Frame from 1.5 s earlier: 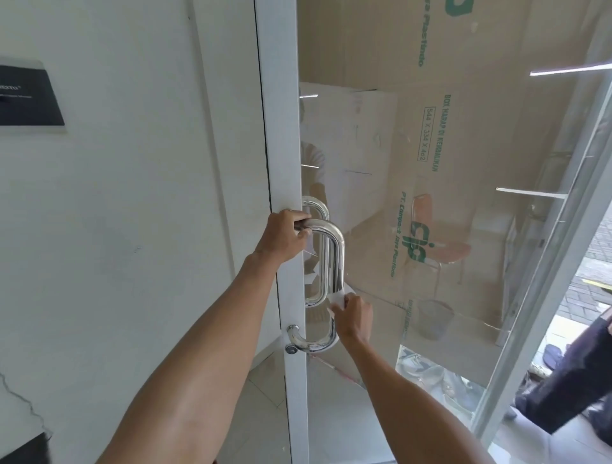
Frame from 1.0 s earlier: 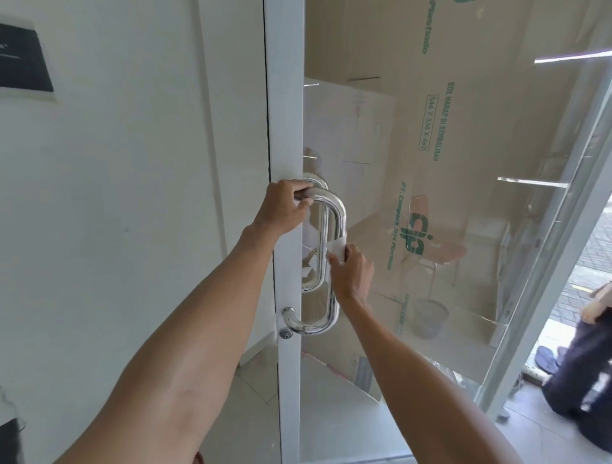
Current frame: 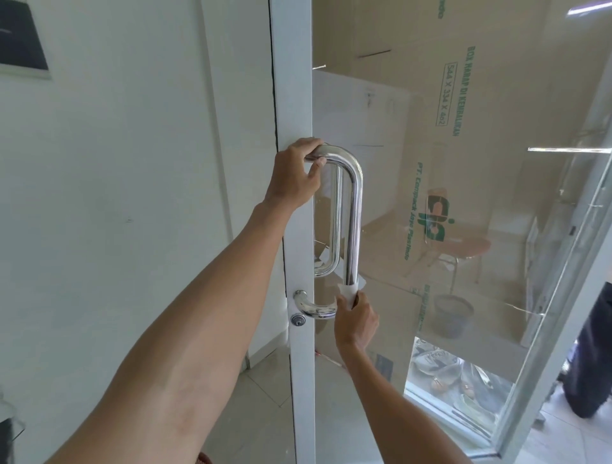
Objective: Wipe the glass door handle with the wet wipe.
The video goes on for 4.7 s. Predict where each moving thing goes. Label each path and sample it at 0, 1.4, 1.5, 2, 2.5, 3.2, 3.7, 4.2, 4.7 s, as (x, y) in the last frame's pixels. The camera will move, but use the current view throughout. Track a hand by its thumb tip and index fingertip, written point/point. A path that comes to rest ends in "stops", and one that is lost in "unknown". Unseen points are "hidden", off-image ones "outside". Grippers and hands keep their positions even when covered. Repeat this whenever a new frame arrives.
white wet wipe: (347, 293) (340, 308) (340, 308) (337, 320) (332, 325) (322, 301) (303, 295) (307, 292) (313, 294)
left hand: (319, 159)/(323, 145) (313, 305)/(328, 271) (318, 314)/(330, 290) (346, 369)/(341, 366) (350, 371)/(348, 333) (331, 344)/(324, 300) (319, 340)/(314, 294) (312, 327)/(313, 293) (328, 327)/(315, 296)
right hand: (341, 296)/(346, 305) (332, 302)/(339, 311) (333, 302)/(341, 309) (347, 291)/(350, 294) (347, 290)/(352, 304) (343, 279)/(346, 277) stops

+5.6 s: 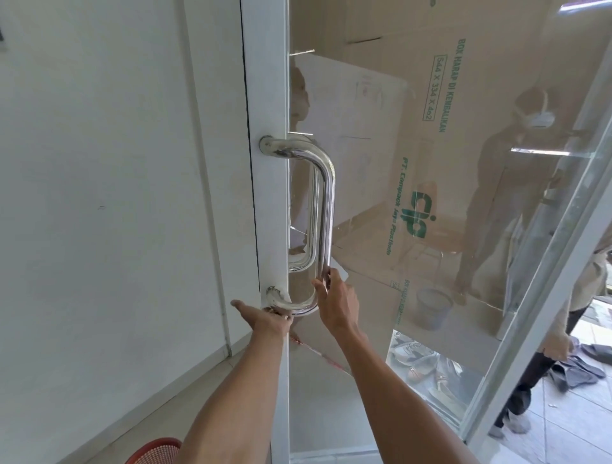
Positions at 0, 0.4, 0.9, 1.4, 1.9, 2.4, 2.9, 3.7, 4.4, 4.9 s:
white wet wipe: (283, 312) (284, 308) (281, 299) (288, 295) (301, 287) (304, 286) (307, 271) (314, 208) (339, 191) (339, 220)
left hand: (239, 295)/(275, 301) (241, 295)/(276, 299) (246, 287)/(277, 300) (252, 284)/(282, 297) (319, 317)/(303, 290) (294, 307)/(308, 281) (308, 276)/(318, 261) (328, 223)/(327, 239) (311, 241)/(316, 215) (293, 215)/(285, 187)
right hand: (315, 276)/(324, 274) (315, 275)/(324, 272) (312, 273)/(321, 271) (312, 274)/(321, 272) (311, 271)/(320, 269) (312, 271)/(320, 268) (310, 258)/(319, 265) (340, 199)/(341, 201) (347, 180)/(347, 194) (342, 225)/(332, 230)

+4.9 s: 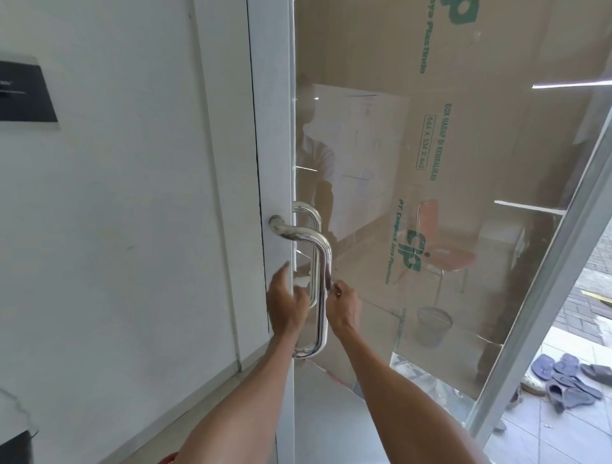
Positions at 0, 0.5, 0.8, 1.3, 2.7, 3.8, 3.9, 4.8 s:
white wet wipe: (334, 289) (326, 256) (309, 225) (304, 227) (293, 224) (321, 232) (324, 236) (328, 257)
left hand: (296, 290)/(290, 264) (258, 240)/(267, 214) (253, 230)/(250, 195) (266, 212)/(260, 197) (253, 207)/(257, 199) (263, 202)/(259, 200) stops
right hand: (336, 293)/(327, 297) (322, 258)/(329, 243) (293, 250)/(308, 222) (300, 265)/(301, 233) (296, 251)/(288, 229) (315, 244)/(315, 240) (317, 247)/(319, 246) (316, 255)/(323, 260)

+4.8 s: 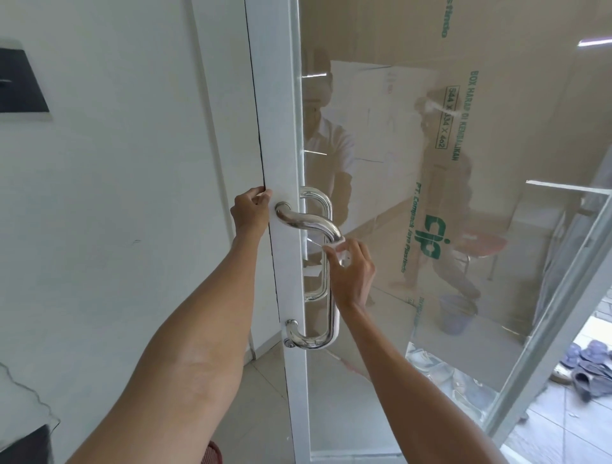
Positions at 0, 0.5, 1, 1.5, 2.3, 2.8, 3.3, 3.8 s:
white wet wipe: (340, 252) (336, 312) (334, 307) (325, 335) (312, 329) (289, 319) (320, 325) (329, 240)
right hand: (327, 249)/(335, 254) (324, 310)/(333, 317) (323, 305)/(332, 311) (317, 334)/(329, 346) (294, 355)/(308, 330) (279, 359)/(286, 322) (334, 379)/(325, 342) (304, 288)/(329, 245)

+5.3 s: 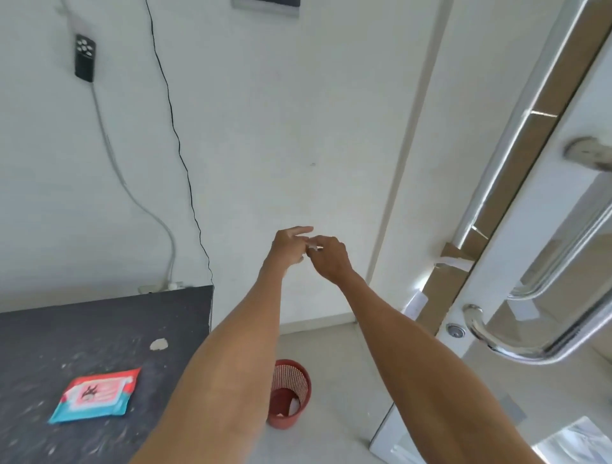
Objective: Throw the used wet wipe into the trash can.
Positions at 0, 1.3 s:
white wet wipe: (314, 247) (284, 409)
left hand: (309, 248)/(316, 234) (278, 386)/(278, 389)
right hand: (314, 250)/(306, 251) (280, 403)/(279, 409)

